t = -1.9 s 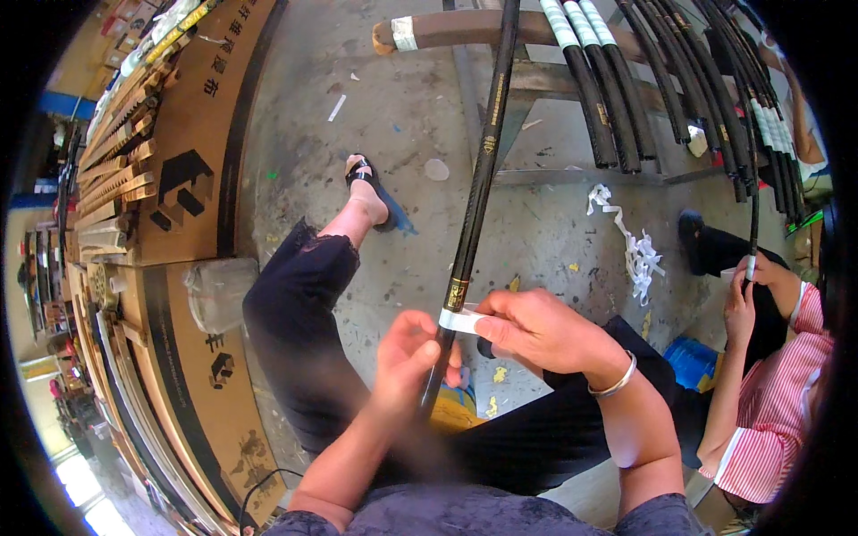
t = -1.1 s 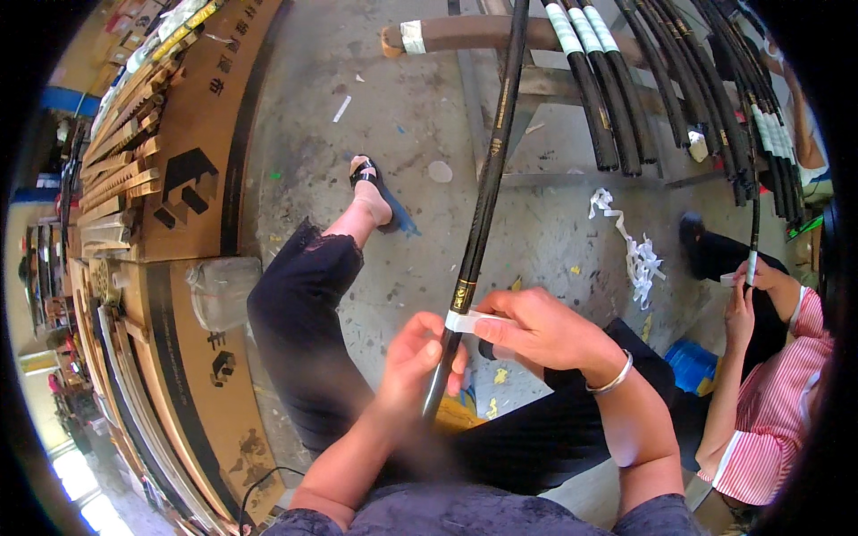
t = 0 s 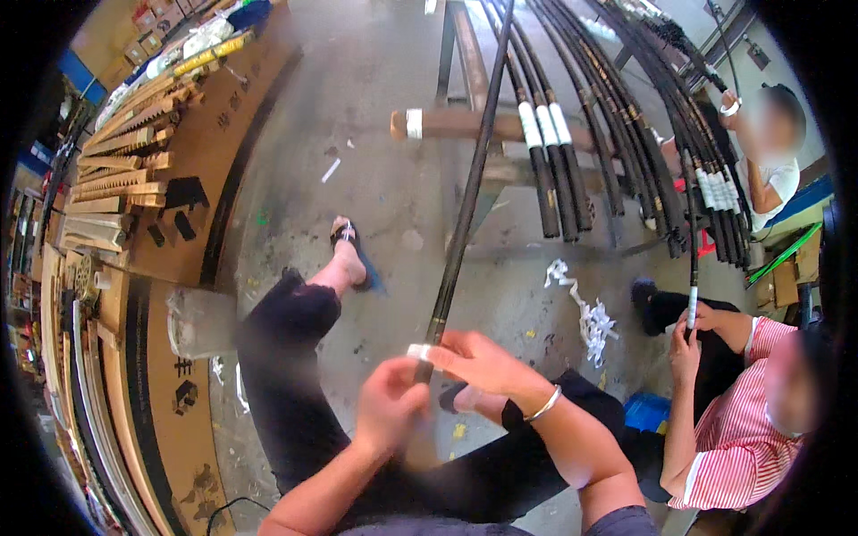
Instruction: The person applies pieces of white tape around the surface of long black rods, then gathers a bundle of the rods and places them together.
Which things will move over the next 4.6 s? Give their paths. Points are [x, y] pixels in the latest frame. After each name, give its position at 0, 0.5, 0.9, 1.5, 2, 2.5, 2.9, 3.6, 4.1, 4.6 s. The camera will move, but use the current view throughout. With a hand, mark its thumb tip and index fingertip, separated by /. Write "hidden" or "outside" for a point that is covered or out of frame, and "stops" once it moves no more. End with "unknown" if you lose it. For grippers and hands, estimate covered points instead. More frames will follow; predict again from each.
black rod with gold lettering: [468, 212] [430, 179] [439, 174] [434, 187] [459, 229] [456, 228] [464, 229] stops
left hand: [429, 384]/[419, 365] [413, 388]/[412, 372] [405, 383]/[404, 373] [407, 384]/[415, 382] [431, 394]/[430, 382] [442, 398]/[439, 386] [436, 394]/[435, 381] stops
right hand: [426, 351]/[427, 361] [410, 346]/[423, 359] [415, 348]/[430, 362] [417, 356]/[426, 361] [430, 353]/[431, 364] [429, 357]/[423, 361] [431, 358]/[431, 365] [431, 361]/[434, 370] [434, 365]/[445, 376] [435, 366]/[444, 374]

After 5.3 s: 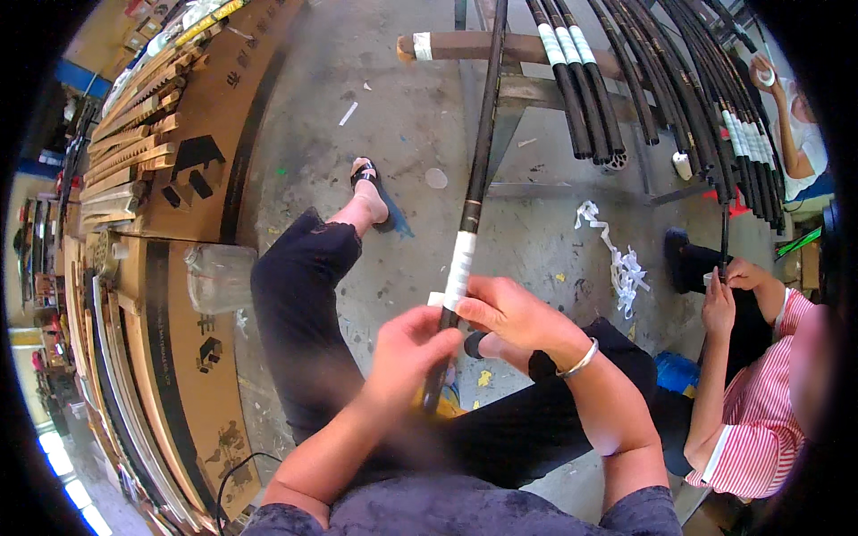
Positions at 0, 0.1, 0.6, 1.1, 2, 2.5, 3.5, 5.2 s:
black rod with gold lettering: [481, 155] [486, 156] [474, 160] [485, 162] [479, 167] [471, 105] [529, 10] [540, 42]
roll of white tape: [440, 300] [446, 299] [472, 305] [472, 305] [471, 305] [473, 283] hidden [570, 238]
left hand: [455, 336]/[452, 316] [454, 333]/[450, 301] [443, 320]/[426, 277] [437, 318]/[436, 287] [454, 307]/[448, 294] [439, 263]/[447, 213] [546, 61]/[521, 67] [509, 237]/[476, 169]
right hand: [455, 305]/[461, 313] [458, 305]/[463, 307] [463, 308]/[484, 315] [455, 306]/[475, 313] [463, 311]/[463, 309] [480, 288]/[488, 292] unknown

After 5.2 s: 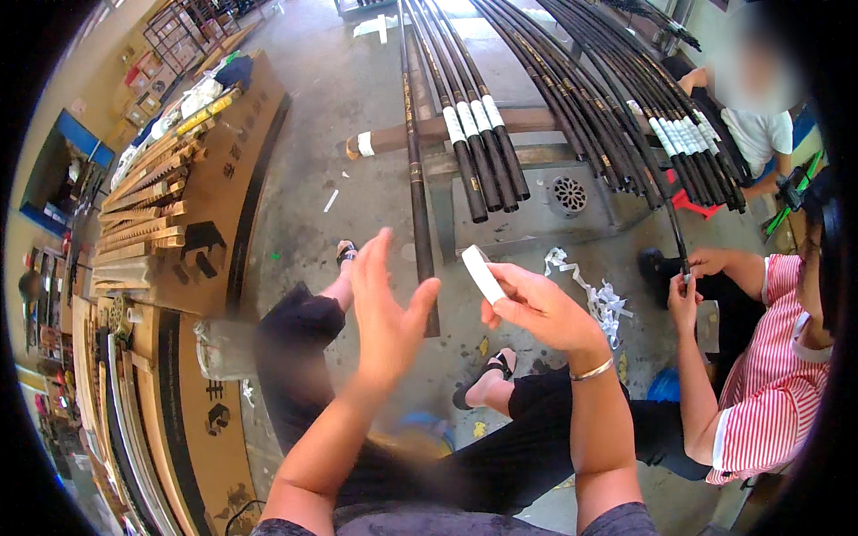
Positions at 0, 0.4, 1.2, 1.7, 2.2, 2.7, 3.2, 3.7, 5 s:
black rod with gold lettering: [414, 167] [414, 167] [409, 165] [394, 230] [397, 235] [392, 233] [393, 236] [393, 240] [401, 239]
roll of white tape: [484, 276] [474, 277] [470, 263] [428, 325] [410, 334] [414, 334] [418, 333] [423, 332] hidden
left hand: [432, 285]/[397, 236] [474, 299]/[476, 275] [424, 211]/[417, 202] [415, 354]/[395, 317] [415, 372]/[404, 338] [413, 370]/[404, 334] [411, 370]/[401, 333] [413, 371]/[395, 336] [414, 373]/[404, 337]
right hand: [492, 303]/[474, 276] [490, 310]/[474, 281] [482, 274]/[473, 268] [431, 322]/[434, 328] [410, 329]/[415, 337] [408, 330]/[416, 337] [411, 331]/[418, 338] [411, 335]/[416, 334] [415, 335]/[420, 343]

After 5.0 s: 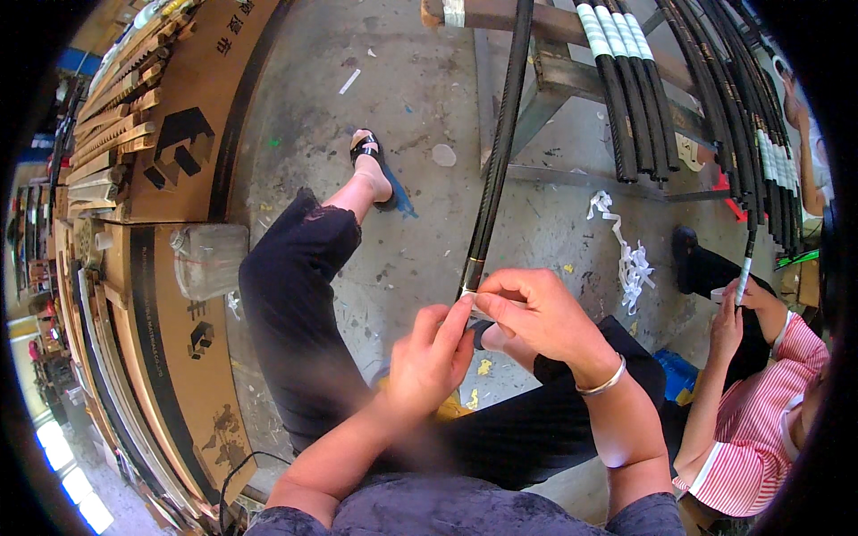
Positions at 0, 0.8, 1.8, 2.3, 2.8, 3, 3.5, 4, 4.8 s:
left hand: [462, 338]/[463, 297] [463, 337]/[463, 297] [462, 338]/[464, 296] [460, 335]/[457, 293] [458, 338]/[452, 295] [460, 340]/[456, 294] [448, 328]/[440, 287] [446, 325]/[437, 284] [443, 320]/[436, 280]
right hand: [482, 299]/[481, 306] [479, 301]/[481, 306] [481, 300]/[480, 307] [481, 301]/[485, 302] [480, 301]/[485, 301] [477, 302]/[482, 301] [504, 317]/[494, 309] [506, 326]/[507, 328] [505, 323]/[513, 332]

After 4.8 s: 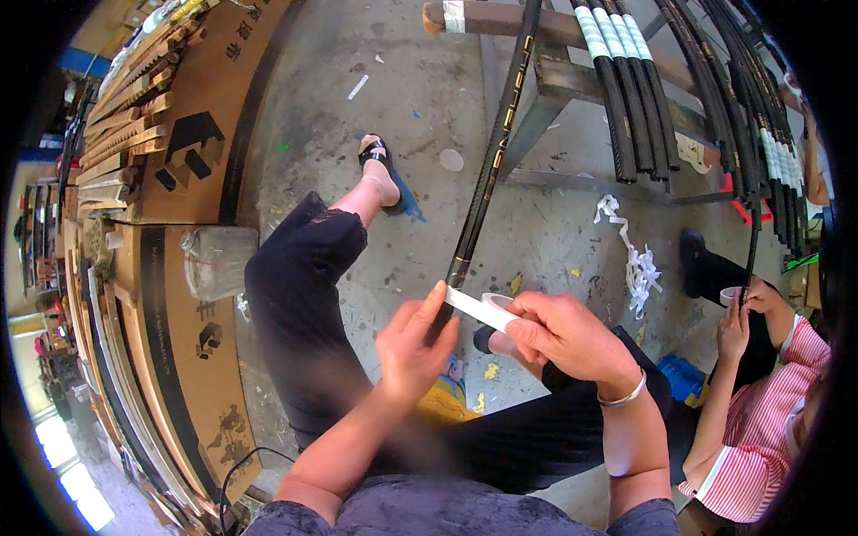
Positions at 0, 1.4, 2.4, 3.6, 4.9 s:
left hand: [449, 321]/[442, 281] [467, 328]/[452, 287] [463, 327]/[441, 304] [466, 328]/[457, 293] [460, 328]/[459, 315]

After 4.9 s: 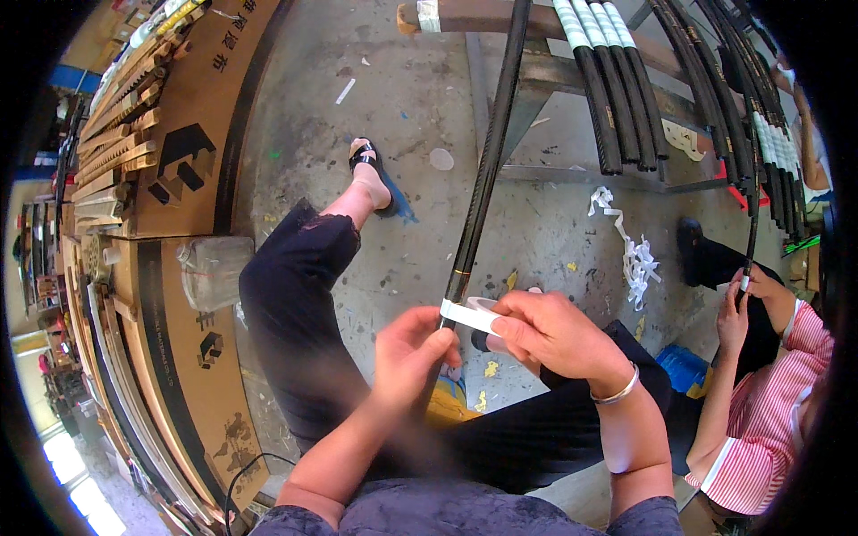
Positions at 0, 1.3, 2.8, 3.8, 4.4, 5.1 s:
left hand: [451, 329]/[450, 317] [461, 333]/[450, 311] [451, 335]/[436, 310] [444, 336]/[435, 313] [436, 332]/[437, 308] [432, 329]/[445, 315]
right hand: [496, 322]/[501, 332] [494, 320]/[501, 323] [493, 323]/[501, 328] [484, 321]/[500, 328] [475, 318]/[490, 321] [457, 311]/[470, 320]

